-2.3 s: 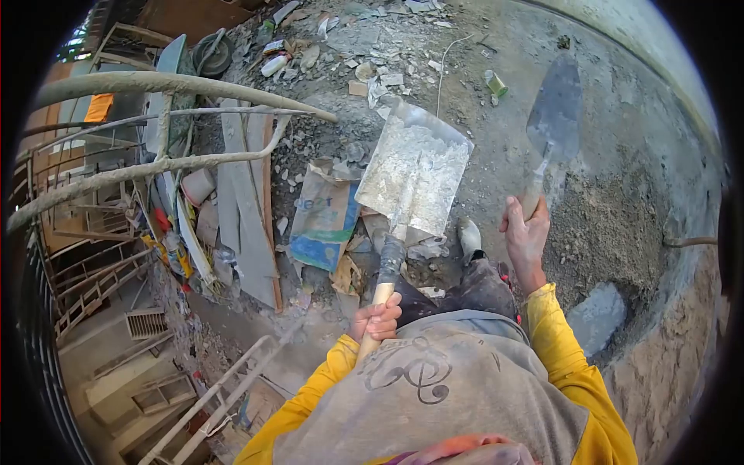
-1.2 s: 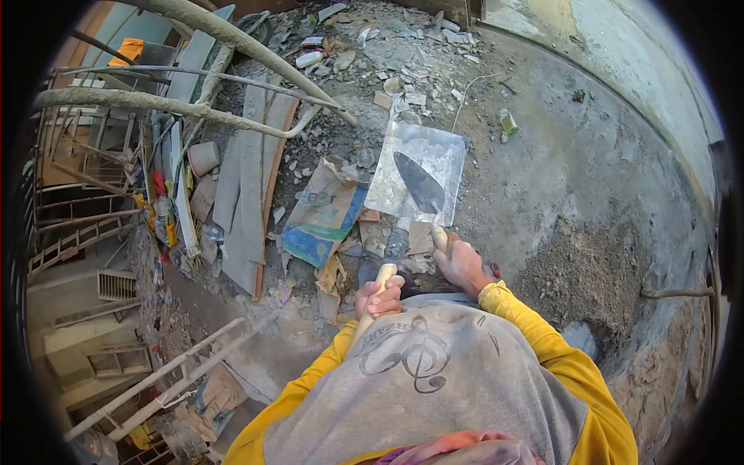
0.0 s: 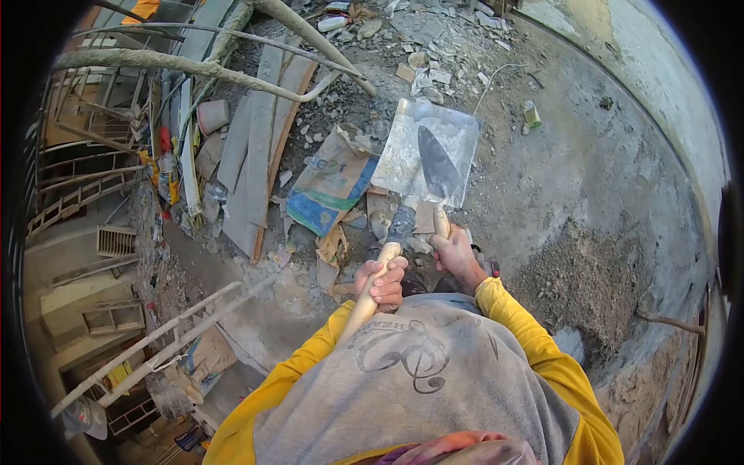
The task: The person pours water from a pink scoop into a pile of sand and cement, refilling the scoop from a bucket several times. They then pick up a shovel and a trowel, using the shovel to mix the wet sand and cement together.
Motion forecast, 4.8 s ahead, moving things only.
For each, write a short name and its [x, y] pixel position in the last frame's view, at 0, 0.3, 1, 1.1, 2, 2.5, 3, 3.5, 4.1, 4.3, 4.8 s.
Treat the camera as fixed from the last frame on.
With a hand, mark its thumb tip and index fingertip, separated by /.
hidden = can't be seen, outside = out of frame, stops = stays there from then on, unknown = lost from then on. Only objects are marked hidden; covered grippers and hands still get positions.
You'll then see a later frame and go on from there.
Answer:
square shovel with wooden shaft and orange grip: [402, 226] [403, 230] [387, 245] [373, 249] [281, 305] [277, 286] [274, 277] [288, 292] [311, 328] [325, 329] [465, 218]
pointed trowel with wooden handle: [439, 177] [461, 168] [423, 201] [421, 201] [201, 201] [166, 196] [166, 190] [165, 325] stops
left hand: [379, 265]/[388, 267] [380, 265]/[390, 268] [372, 286]/[383, 285] [362, 290]/[372, 286] [286, 310]/[290, 312] [284, 295]/[286, 296] [277, 283]/[281, 286] [294, 300]/[298, 300] [326, 339]/[328, 340] [346, 351]/[343, 347] [449, 259]/[453, 235]
right hand: [431, 238]/[435, 238] [436, 231]/[440, 233] [438, 262]/[446, 256] [436, 259]/[443, 254] [324, 202]/[334, 203] [253, 181]/[260, 180] [243, 174]/[253, 174] [342, 186]/[351, 184] [406, 272]/[427, 269] [417, 273]/[428, 266] [461, 202]/[441, 228]

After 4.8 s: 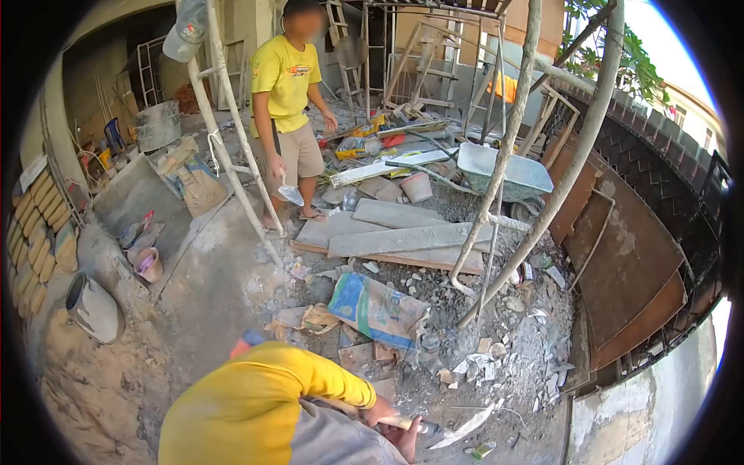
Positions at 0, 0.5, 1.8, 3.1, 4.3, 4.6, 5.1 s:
square shovel with wooden shaft and orange grip: [407, 424] [424, 422] outside outside hidden hidden hidden
left hand: [371, 424]/[389, 421] [422, 449]/[432, 444] [455, 435]/[463, 433] [560, 462]/outside unknown
right hand: [420, 418]/[391, 411] [468, 410]/[454, 412] outside outside unknown

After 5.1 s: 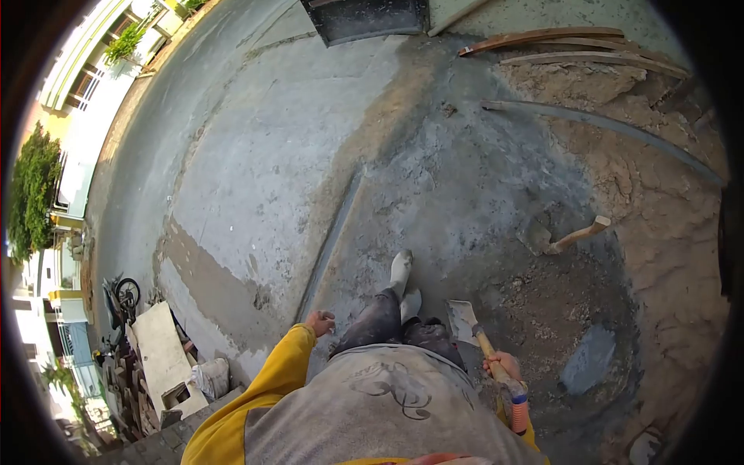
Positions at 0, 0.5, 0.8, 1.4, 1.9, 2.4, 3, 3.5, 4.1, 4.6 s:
square shovel with wooden shaft and orange grip: [485, 343] [487, 343] [487, 343] [491, 337] [496, 336] [499, 340] [495, 336] [505, 350] [486, 348] [505, 348]
left hand: [332, 325]/[333, 319] [367, 271]/[368, 267] [367, 274]/[369, 269] [357, 291]/[357, 287] [363, 291]/[362, 285] [379, 273]/[379, 267] [413, 222]/[413, 221] [550, 193]/[548, 194] [597, 217]/[589, 217] [586, 228]/[577, 230]
right hand: [491, 357]/[488, 358] [490, 357]/[491, 352] [489, 356]/[489, 354] [499, 350]/[496, 349] [504, 346]/[499, 347] [500, 348]/[495, 352] [485, 346]/[487, 342] [497, 353]/[493, 353] [473, 342]/[472, 344] [501, 344]/[496, 345]

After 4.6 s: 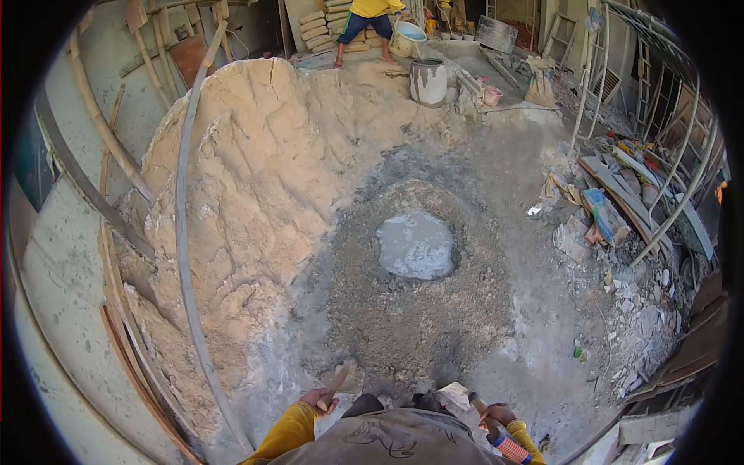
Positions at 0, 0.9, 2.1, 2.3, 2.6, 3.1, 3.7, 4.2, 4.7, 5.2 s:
square shovel with wooden shaft and orange grip: [480, 407] [475, 414] [461, 419] [461, 419] [463, 417] [460, 413] [459, 417] [458, 421] [488, 405] [523, 363]
hoe with long wooden handle: [335, 385] [321, 380] [291, 430] [289, 434] [288, 439] [289, 436] [287, 438] [290, 438] [305, 418] [282, 439]
left hand: [327, 388]/[334, 395] [311, 390]/[309, 393] [273, 463]/[268, 462] [265, 459]/[261, 457] outside outside/[252, 464] outside outside [293, 425]/[291, 423] [410, 407]/[409, 401]
right hand: [480, 415]/[482, 416] [477, 425]/[478, 423] [464, 430]/[463, 432] [462, 431]/[462, 433] [465, 434]/[467, 437] [463, 429]/[465, 433] [461, 431]/[464, 435] [456, 442]/[461, 444] [486, 424]/[488, 426] [526, 367]/[525, 371]

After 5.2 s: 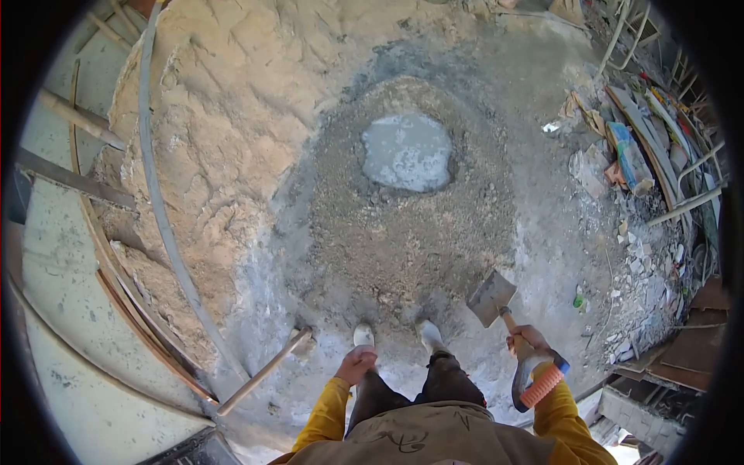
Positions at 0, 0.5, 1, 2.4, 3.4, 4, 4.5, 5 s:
square shovel with wooden shaft and orange grip: [510, 323] [496, 338] [432, 405] [400, 366] [430, 286] [406, 420] [431, 354] [444, 286]
left hand: [372, 359]/[373, 351] [506, 400]/[506, 383] outside outside [406, 405]/[423, 402] outside outside [412, 412]/[424, 408]
right hand: [513, 330]/[511, 334] [489, 337]/[487, 342] [449, 366]/[453, 368] [389, 357]/[394, 357] [423, 272]/[430, 266] [394, 419]/[397, 419] [419, 346]/[424, 346] [435, 274]/[441, 275]

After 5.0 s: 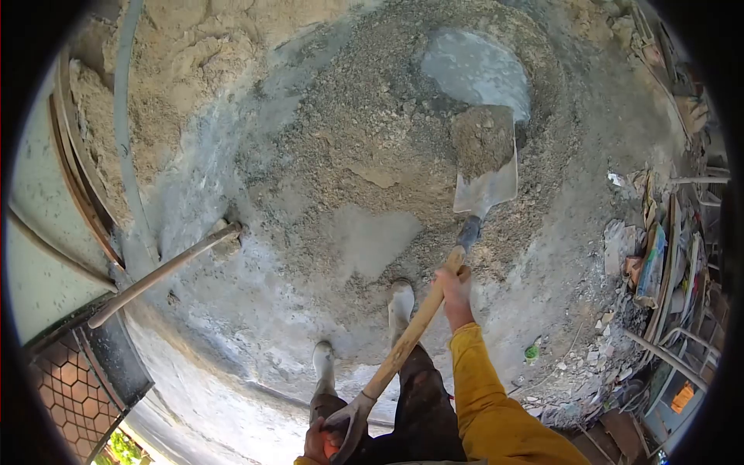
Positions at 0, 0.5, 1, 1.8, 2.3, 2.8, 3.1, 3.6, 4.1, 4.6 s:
square shovel with wooden shaft and orange grip: [442, 287] [408, 331] [305, 380] [475, 323] [492, 336] [466, 327] [454, 322] [497, 307] [511, 291] [450, 338]
left hand: [319, 418]/[335, 422] [259, 406]/[277, 413] [219, 459]/[231, 464] [361, 425]/[377, 430] [363, 421]/[376, 428] unknown
right hand: [441, 267]/[446, 270] [413, 313]/[414, 314] [297, 367]/[301, 370] [474, 298]/[479, 298] [502, 308]/[507, 306] unknown

